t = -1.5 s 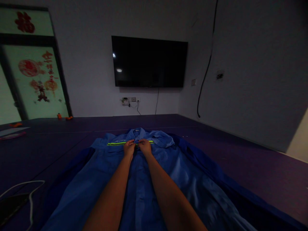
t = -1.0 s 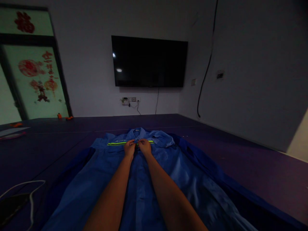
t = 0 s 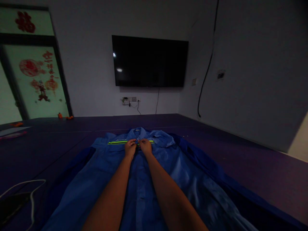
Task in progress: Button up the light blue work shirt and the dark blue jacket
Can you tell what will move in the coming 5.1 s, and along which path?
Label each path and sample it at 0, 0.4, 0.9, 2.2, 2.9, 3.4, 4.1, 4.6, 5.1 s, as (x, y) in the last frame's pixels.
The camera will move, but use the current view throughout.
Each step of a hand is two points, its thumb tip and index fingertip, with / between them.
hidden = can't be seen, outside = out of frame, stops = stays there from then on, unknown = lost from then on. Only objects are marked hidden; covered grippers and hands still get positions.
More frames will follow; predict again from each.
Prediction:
left hand: (137, 145)/(136, 140) (137, 144)/(137, 140) (137, 143)/(136, 141) (136, 142)/(135, 137) (135, 147)/(134, 141) (136, 153)/(137, 150) (136, 157)/(139, 150) (138, 157)/(140, 157) (137, 155)/(138, 153)
right hand: (139, 141)/(139, 143) (139, 141)/(139, 144) (139, 141)/(139, 143) (140, 141)/(139, 138) (138, 152)/(136, 145) (137, 153)/(136, 154) (141, 153)/(141, 156) (142, 150)/(142, 154) (141, 149)/(140, 153)

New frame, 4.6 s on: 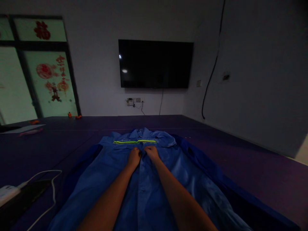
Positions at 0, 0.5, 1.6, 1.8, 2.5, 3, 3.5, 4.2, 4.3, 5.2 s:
left hand: (141, 155)/(142, 155) (139, 153)/(140, 152) (139, 153)/(141, 152) (139, 152)/(141, 153) (139, 153)/(141, 153) (139, 153)/(141, 151) stops

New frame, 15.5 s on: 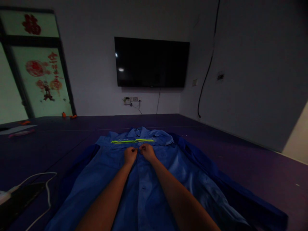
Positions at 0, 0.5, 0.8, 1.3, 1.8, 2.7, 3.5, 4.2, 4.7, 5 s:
left hand: (137, 149)/(137, 153) (136, 149)/(137, 153) (137, 149)/(137, 153) (136, 149)/(138, 152) (137, 150)/(138, 152) (138, 151)/(137, 154) (136, 169)/(138, 172) (142, 170)/(142, 170) (140, 165)/(140, 165) (138, 165)/(140, 164)
right hand: (141, 149)/(139, 150) (140, 150)/(138, 151) (141, 149)/(139, 150) (139, 150)/(138, 150) (141, 149)/(139, 150) (142, 150)/(139, 150) (139, 164)/(144, 170) (144, 165)/(145, 168) (143, 161)/(143, 165) (141, 159)/(143, 166)

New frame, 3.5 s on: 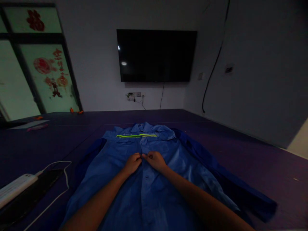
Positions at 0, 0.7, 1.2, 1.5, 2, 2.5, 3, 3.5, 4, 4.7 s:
left hand: (140, 160)/(141, 163) (145, 162)/(145, 161) (143, 157)/(143, 158) stops

